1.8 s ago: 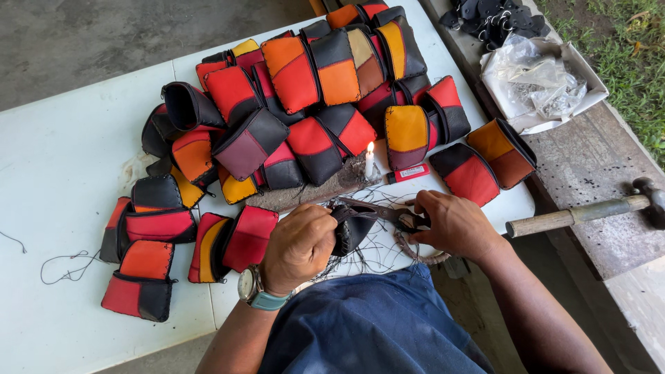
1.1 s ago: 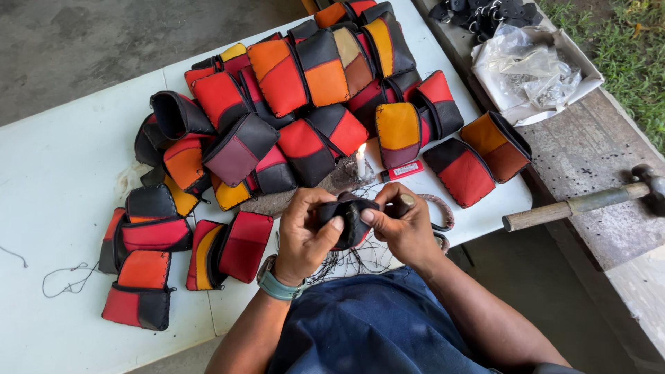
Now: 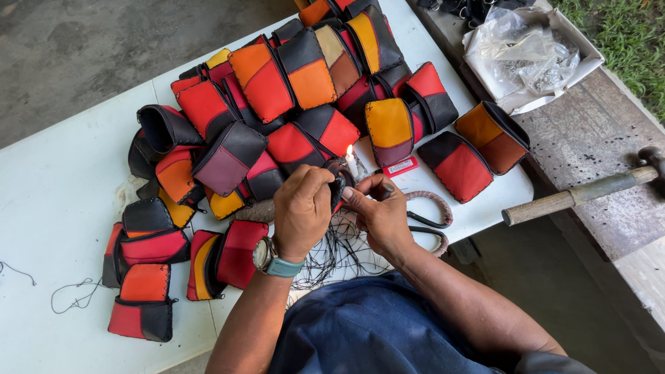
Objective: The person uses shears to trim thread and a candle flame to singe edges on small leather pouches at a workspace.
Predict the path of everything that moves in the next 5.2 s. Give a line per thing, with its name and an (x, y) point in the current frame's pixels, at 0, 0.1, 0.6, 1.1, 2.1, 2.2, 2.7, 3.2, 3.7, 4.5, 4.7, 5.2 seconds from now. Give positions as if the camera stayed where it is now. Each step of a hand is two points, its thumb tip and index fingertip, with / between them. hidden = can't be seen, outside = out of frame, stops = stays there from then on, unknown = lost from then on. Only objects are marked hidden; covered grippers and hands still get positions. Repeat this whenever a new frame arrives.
black pouch with red corner: (336, 190) (335, 187) (338, 178) (336, 176) (334, 178) (334, 178) (332, 193) (329, 230) (335, 240) (341, 233) stops
short metal rod tool: (386, 191) (384, 191) (382, 192) (380, 193) (378, 196) (378, 196) (383, 193) (360, 224) (372, 238) (390, 258) (389, 281) (388, 281)
left hand: (323, 177)/(328, 176) (321, 173)/(326, 172) (327, 166)/(330, 164) (325, 162)/(330, 160) (320, 165)/(327, 161) (320, 162)/(327, 160) (320, 191)/(323, 192) (320, 237)/(325, 236) (326, 244)/(324, 247) (316, 240)/(308, 246) (311, 242)/(300, 250) (323, 260)/(337, 253)
right hand: (349, 191)/(361, 189) (349, 189)/(359, 191) (348, 190)/(359, 195) (347, 192)/(357, 196) (346, 194)/(356, 197) (345, 194)/(356, 197) (370, 210)/(360, 175) (377, 233)/(353, 213) (376, 251)/(349, 230) (376, 254)/(369, 228) (359, 268)/(359, 239) (359, 260)/(360, 246)

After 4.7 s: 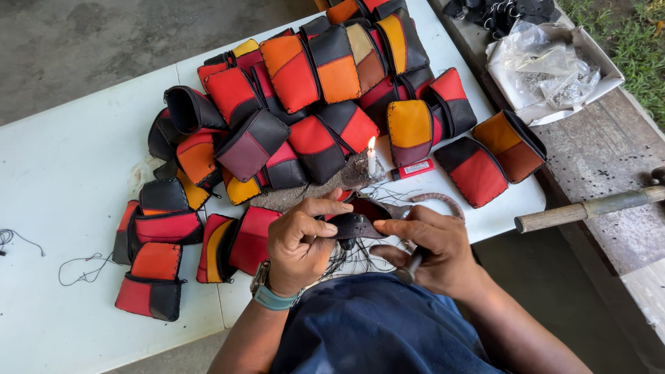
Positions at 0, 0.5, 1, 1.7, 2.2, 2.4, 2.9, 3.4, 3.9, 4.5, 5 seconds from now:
black pouch with red corner: (359, 219) (360, 221) (381, 234) (384, 261) (233, 119) (219, 78) (241, 100) stops
red and cream pouch: (253, 239) (253, 239) (253, 239) (253, 239) (253, 239) (253, 239) (253, 239) (258, 232) (320, 254) (340, 295) (375, 293)
short metal rod tool: (410, 266) (409, 266) (439, 269) (434, 212) (409, 226) (401, 231) (399, 233) (395, 235) (415, 222) (410, 246) (403, 254)
left hand: (335, 223)/(327, 228) (346, 242)/(366, 234) (348, 243)/(367, 215) (341, 289)/(344, 278) (207, 116)/(204, 123) (202, 68)/(195, 65) (216, 88)/(188, 59) (262, 233)/(245, 227) (319, 278)/(311, 268) (290, 285)/(318, 269) (368, 285)/(372, 285)
right hand: (379, 253)/(383, 223) (381, 245)/(383, 230) (388, 245)/(396, 233) (394, 218)/(386, 224) (375, 220)/(356, 217) (367, 226)/(352, 224) (363, 231)/(353, 233) (360, 232)/(352, 235) (373, 220)/(359, 221) (378, 276)/(376, 268) (385, 291)/(393, 280)

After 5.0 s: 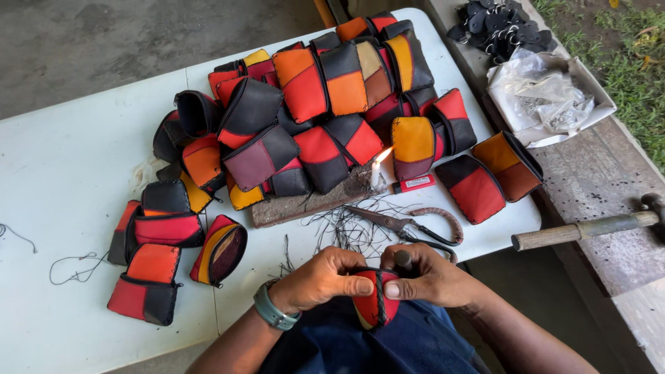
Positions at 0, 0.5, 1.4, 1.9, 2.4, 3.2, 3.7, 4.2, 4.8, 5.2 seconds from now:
red and cream pouch: (375, 297) (374, 291) (377, 236) (357, 274) (309, 189) (293, 191) stops
red pouch with yellow stripe: (219, 251) (219, 251) (219, 251) (219, 251) (219, 251) (211, 237) (216, 245) (223, 242) (217, 240) (213, 240)
red, crimson and black pouch: (142, 299) (142, 299) (142, 299) (142, 299) (142, 299) (142, 299) (142, 299) (142, 299) (142, 299) (135, 281)
orange-red and black pouch: (154, 263) (154, 263) (154, 263) (154, 263) (154, 263) (154, 263) (154, 263) (154, 263) (154, 263) (152, 247)
short metal rod tool: (403, 260) (402, 262) (431, 275) (402, 239) (364, 245) (361, 243) stops
left hand: (368, 289)/(371, 290) (364, 271)/(350, 273) (368, 265)/(370, 258) (339, 272)/(351, 266) (313, 195)/(309, 186) (208, 252)/(194, 240) (208, 246)/(201, 249) (218, 242)/(212, 245) (230, 243)/(221, 241) (168, 273)/(93, 257)
right hand: (386, 294)/(393, 285) (380, 279)/(389, 277) (394, 254)/(409, 248) (368, 243)/(363, 245) (333, 246)/(328, 216) (329, 244)/(324, 219) (330, 245)/(324, 226) (331, 248)/(323, 232) (332, 248)/(323, 236) (329, 246)/(322, 238)

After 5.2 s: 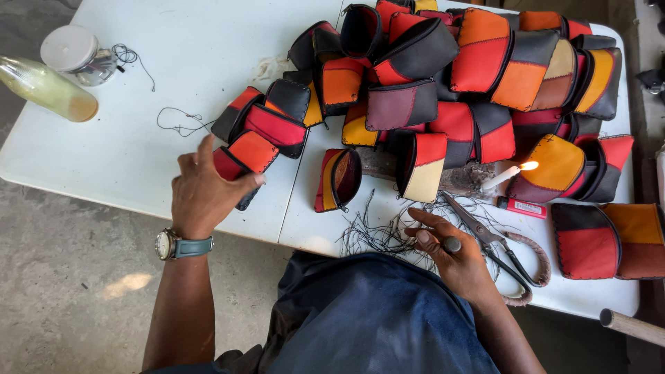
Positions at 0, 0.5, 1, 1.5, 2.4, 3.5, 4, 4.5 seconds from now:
red, crimson and black pouch: (231, 175) (256, 179) (295, 190) (319, 189) (340, 204) (348, 184) (370, 163) (372, 165)
orange-red and black pouch: (253, 152) (296, 179) (345, 200) (415, 214) (444, 212) (461, 229) (434, 191) (432, 204)
short metal rod tool: (450, 245) (449, 243) (371, 240) (464, 253) hidden hidden (446, 262) (458, 248)
left hand: (258, 182)/(206, 135) (256, 195)/(250, 163) (290, 208)/(292, 175) (277, 180)/(301, 169) (286, 187)/(313, 181) (306, 162)/(320, 168) (341, 163)/(340, 150) (252, 119)/(220, 94)
right hand: (422, 233)/(412, 221) (419, 232)/(411, 219) (351, 238)/(363, 188) (438, 234)/(445, 220) (473, 236)/(465, 245) (492, 238)/(471, 250) (457, 222)/(452, 196) (439, 231)/(455, 205)

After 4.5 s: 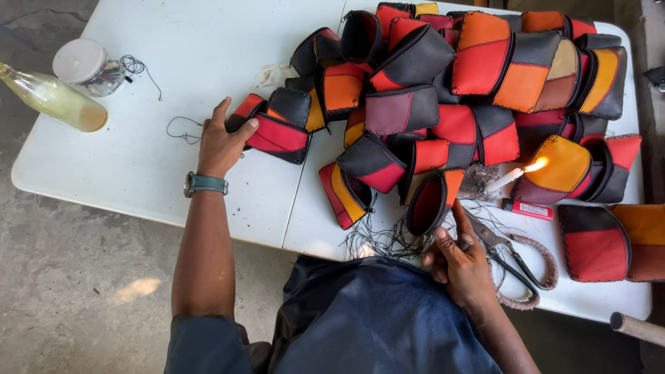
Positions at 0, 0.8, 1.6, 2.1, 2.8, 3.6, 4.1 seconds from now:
beige, maroon and red pouch: (243, 114) (309, 116) (491, 183) stops
crimson, black and yellow pouch: (279, 137) (279, 137) (325, 135) (333, 140) (351, 159) (367, 140) (347, 161)
black and orange pouch: (289, 107) hidden (305, 100) (307, 110) (317, 136) (304, 121) (305, 135)
white candle: (504, 181) (504, 181) (504, 181) (504, 181) (504, 181) (504, 181) (535, 171)
short metal rod tool: (460, 245) (471, 245) (476, 242) (473, 241) (467, 241) (461, 249) (538, 187)
left hand: (256, 120)/(224, 97) (289, 122)/(291, 110) (335, 118)/(300, 87) (331, 160)/(321, 126) (339, 140)/(311, 92) (335, 116)/(305, 91) (340, 133)/(319, 108)
right hand: (441, 228)/(458, 203) (448, 231)/(464, 203) (453, 229)/(462, 202) (452, 230)/(461, 204) (445, 235)/(458, 207) (442, 248)/(457, 216) (516, 177)/(522, 190)

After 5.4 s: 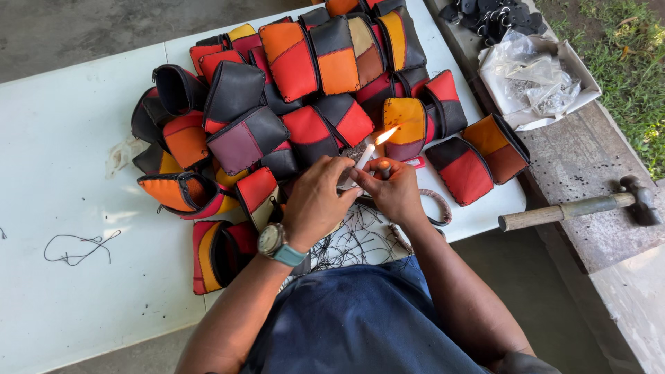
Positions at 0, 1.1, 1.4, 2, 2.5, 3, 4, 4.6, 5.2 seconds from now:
beige, maroon and red pouch: (338, 187) (329, 216) stops
white candle: (363, 159) (357, 166) (357, 167) (355, 169) stops
short metal rod tool: (383, 168) (413, 218) (406, 219) stops
left hand: (359, 189)/(348, 165) (343, 175)/(343, 176) (343, 175)/(342, 177) (343, 181)/(341, 176) (334, 178)/(334, 177) (334, 174)/(338, 171) (337, 179)/(335, 178) (340, 177)/(339, 176) (341, 179)/(341, 174)
right hand: (355, 173)/(363, 178) (389, 226)/(386, 218) (383, 226)/(380, 219) (383, 225)/(380, 217) (382, 225)/(381, 222) (382, 227)/(380, 219) (381, 227)/(379, 220) (381, 227)/(379, 218) (382, 226)/(384, 226)

